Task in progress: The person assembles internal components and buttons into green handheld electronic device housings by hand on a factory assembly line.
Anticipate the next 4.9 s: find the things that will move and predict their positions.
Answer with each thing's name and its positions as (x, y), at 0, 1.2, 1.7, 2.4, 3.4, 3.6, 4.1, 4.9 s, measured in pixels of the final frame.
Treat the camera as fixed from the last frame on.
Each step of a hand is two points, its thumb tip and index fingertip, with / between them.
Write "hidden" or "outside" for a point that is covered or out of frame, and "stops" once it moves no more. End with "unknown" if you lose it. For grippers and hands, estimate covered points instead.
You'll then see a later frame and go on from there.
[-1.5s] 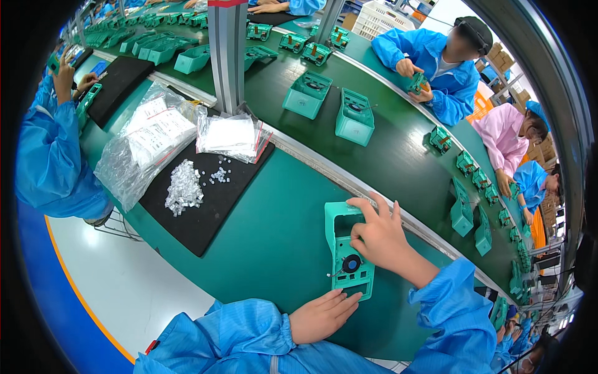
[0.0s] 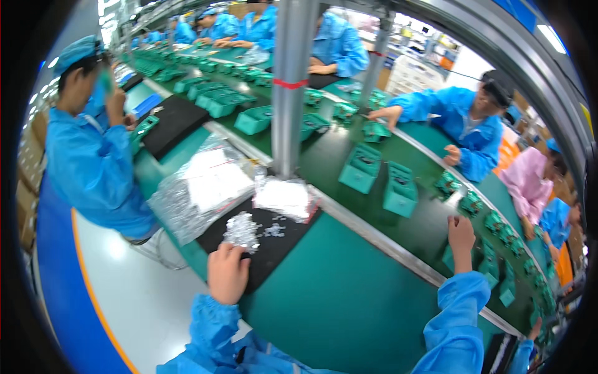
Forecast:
green device housing: (400, 190) (405, 304) (393, 306) (388, 305) (386, 309) (387, 307) (381, 315) (384, 301)
left hand: (245, 263)/(243, 252) (358, 330)/(359, 329) (342, 344)/(355, 339) (355, 353)/(367, 345) (360, 355)/(366, 349) (361, 354)/(366, 348) (290, 268)/(294, 261) (271, 236)/(271, 235)
right hand: (449, 217)/(456, 223) (361, 336)/(365, 329) (393, 317)/(398, 314) (394, 304)/(396, 306) (398, 306)/(400, 300) (397, 306)/(399, 299) (389, 308)/(395, 288) (386, 310)/(390, 292)

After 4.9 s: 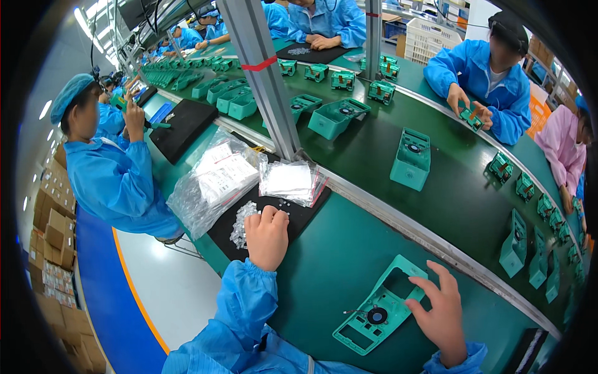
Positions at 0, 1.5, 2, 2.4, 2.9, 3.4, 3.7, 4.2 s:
green device housing: (383, 305) (387, 304) (404, 301) (389, 302) stops
left hand: (286, 222)/(285, 222) (272, 238)/(272, 236) (352, 326)/(362, 324) (359, 334)/(368, 333) (359, 330)/(368, 327) (366, 333)/(371, 330) (364, 330)/(369, 328) (369, 329)/(372, 326)
right hand: (408, 306)/(414, 284) (412, 305)/(418, 289) (410, 283)/(418, 264) (407, 282)/(413, 263) stops

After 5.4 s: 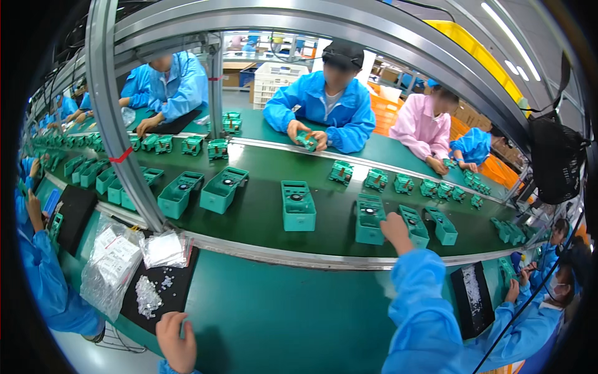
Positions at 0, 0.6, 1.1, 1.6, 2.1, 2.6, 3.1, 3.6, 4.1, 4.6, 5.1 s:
green device housing: (298, 206) (287, 217) (306, 320) (300, 311) (306, 314) (308, 315) (302, 312) (293, 312) (275, 316) stops
left hand: (186, 327)/(184, 320) (153, 304)/(150, 302) (190, 306)/(189, 303) (302, 359)/(305, 348) (327, 369)/(330, 353) (330, 371)/(334, 354) (308, 364)/(308, 349) (174, 297)/(172, 293) (236, 336)/(238, 335) (282, 347)/(286, 343) (277, 344)/(281, 341)
right hand: (384, 222)/(386, 222) (314, 221)/(313, 219) (290, 306)/(279, 309) (306, 360)/(305, 356) (315, 307)/(319, 303) (312, 304)/(318, 303) (317, 301)/(316, 289) (306, 299)/(295, 281) (291, 300)/(281, 285) (279, 285)/(280, 279) (275, 282)/(273, 272)

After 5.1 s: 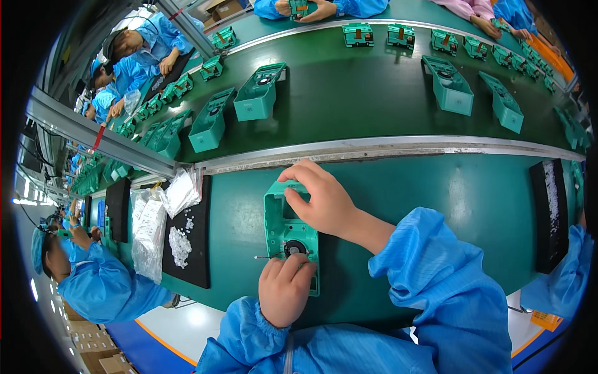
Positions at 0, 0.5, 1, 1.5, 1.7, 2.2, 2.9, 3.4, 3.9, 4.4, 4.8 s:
green device housing: (292, 237) (291, 239) (291, 238) (290, 238) (291, 240) (289, 240) (389, 89) (404, 83) stops
green device housing: (259, 92) (259, 92) (259, 92) (259, 92) (259, 92) (259, 92) (259, 92) (318, 80) (359, 245) (302, 249) (323, 245)
left hand: (306, 272)/(310, 268) (307, 270)/(309, 264) (303, 271)/(311, 265) (304, 269)/(308, 263) (305, 268)/(309, 264) (300, 258)/(304, 251) (204, 267)/(200, 262) (199, 263)/(195, 257) (204, 259)/(200, 256) (275, 287)/(270, 287) (315, 288)/(309, 286)
right hand: (290, 192)/(284, 181) (287, 196)/(284, 183) (286, 196)/(282, 183) (288, 193)/(282, 181) (287, 197)/(283, 184) (289, 192)/(276, 179) (419, 91)/(424, 91) (334, 82)/(343, 87) (362, 189)/(342, 200) (291, 303)/(285, 292) (316, 290)/(319, 285)

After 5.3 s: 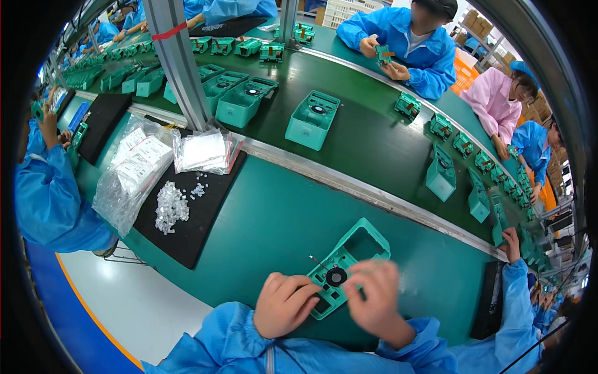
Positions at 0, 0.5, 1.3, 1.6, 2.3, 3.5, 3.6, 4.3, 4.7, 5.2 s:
green device housing: (345, 266) (353, 271) (353, 273) (353, 272) (389, 182) (429, 171) stops
green device housing: (313, 120) (313, 120) (313, 120) (313, 120) (313, 120) (352, 258) (352, 259) (354, 244) stops
left hand: (313, 299)/(315, 291) (335, 325)/(335, 317) (337, 325)/(334, 317) (338, 323)/(335, 317) (225, 267)/(221, 258) (178, 236)/(177, 232) (178, 235)/(176, 232) (336, 288)/(339, 293) (341, 291)/(347, 298) (345, 296)/(347, 296)
right hand: (345, 285)/(351, 282) (362, 269)/(367, 269) (363, 264)/(371, 257) (363, 264)/(366, 254) (410, 188)/(410, 186) (352, 236)/(345, 239) (351, 237)/(342, 240) (348, 297)/(345, 292) (355, 298)/(352, 294) (351, 296)/(352, 293)

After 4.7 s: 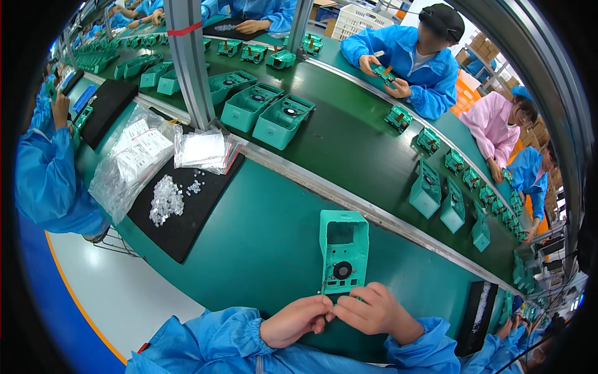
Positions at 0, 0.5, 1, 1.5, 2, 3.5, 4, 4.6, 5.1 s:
green device housing: (344, 255) (344, 255) (346, 256) (347, 262) (344, 258) (316, 252) (316, 255) (315, 251) (310, 251)
left hand: (327, 303)/(333, 310) (331, 308)/(333, 309) (336, 316)/(337, 309) (334, 334)/(342, 318) (332, 330)/(338, 315) (245, 257)/(246, 257) (306, 289)/(312, 287) (304, 286)/(313, 283) (304, 281)/(309, 277)
right hand: (341, 311)/(338, 306) (337, 309)/(338, 305) (350, 291)/(352, 286) (354, 253)/(359, 252) (351, 245)/(350, 237) (346, 226)/(349, 212) (342, 229)/(343, 217) (339, 227)/(340, 215) (336, 227)/(337, 214)

